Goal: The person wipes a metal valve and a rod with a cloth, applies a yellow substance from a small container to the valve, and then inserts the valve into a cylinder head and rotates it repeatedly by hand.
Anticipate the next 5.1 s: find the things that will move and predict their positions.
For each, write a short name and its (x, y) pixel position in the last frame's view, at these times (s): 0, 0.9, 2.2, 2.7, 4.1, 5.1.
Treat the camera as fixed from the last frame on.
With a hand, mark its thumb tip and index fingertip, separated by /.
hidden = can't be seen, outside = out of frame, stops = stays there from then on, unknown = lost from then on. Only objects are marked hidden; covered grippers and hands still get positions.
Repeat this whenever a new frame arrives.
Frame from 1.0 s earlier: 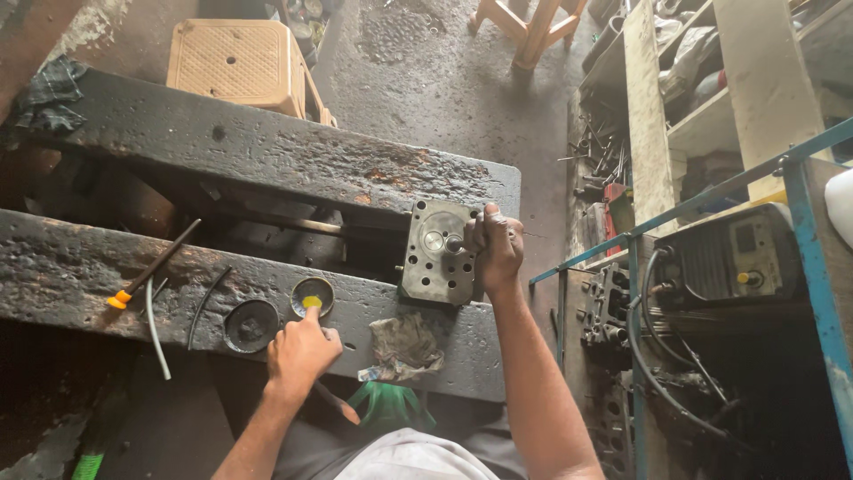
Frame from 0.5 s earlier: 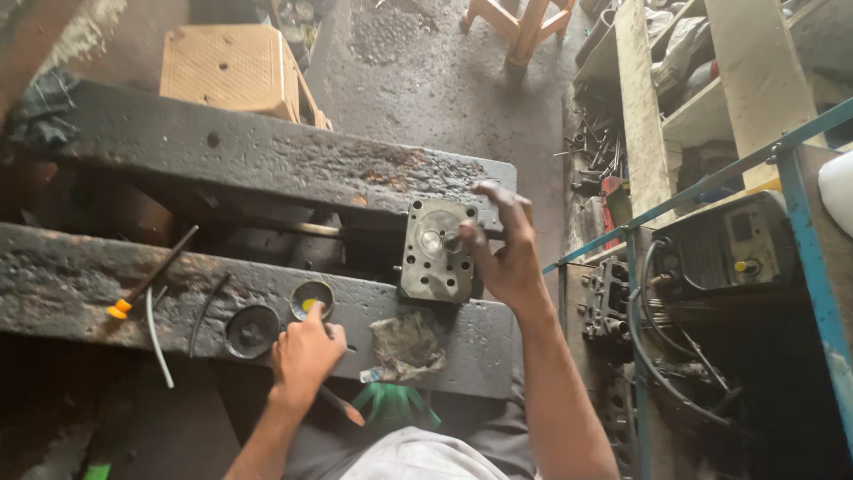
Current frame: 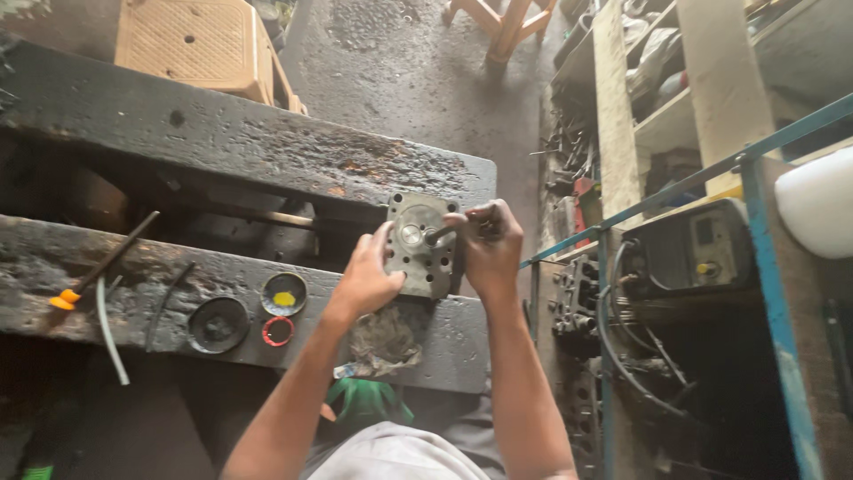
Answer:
dark lapping rod: (453, 227) (452, 218) (447, 221) (449, 227) (437, 229) (438, 238)
left hand: (397, 275)/(388, 223) (399, 268)/(410, 228) (400, 266)/(413, 227) (400, 261)/(414, 221) (386, 357)/(382, 337) (372, 354)/(373, 341)
right hand: (451, 221)/(465, 221) (457, 217)/(451, 201) (452, 219)/(443, 202) (437, 219)/(446, 215) (441, 196)/(445, 201) (465, 185)/(464, 228)

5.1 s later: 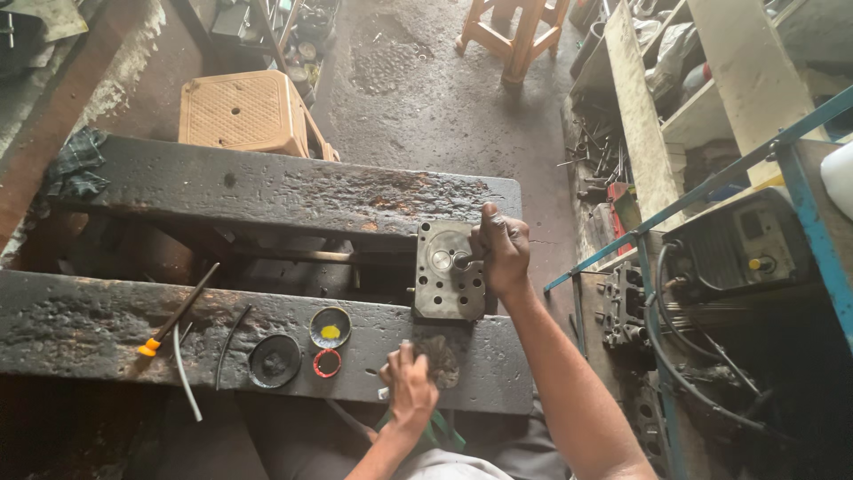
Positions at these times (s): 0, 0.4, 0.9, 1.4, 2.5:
dark lapping rod: (475, 259) (475, 251) (493, 248) (495, 236) hidden
dirty grey cloth: (435, 361) (435, 339) stops
left hand: (425, 379)/(424, 365) (456, 344)/(424, 305) (509, 256)/(487, 209) (498, 252)/(499, 210) (453, 208)/(475, 179)
right hand: (493, 206)/(499, 246) (498, 199)/(473, 235) (518, 181)/(544, 171) (529, 186)/(523, 174) (497, 224)/(504, 204)

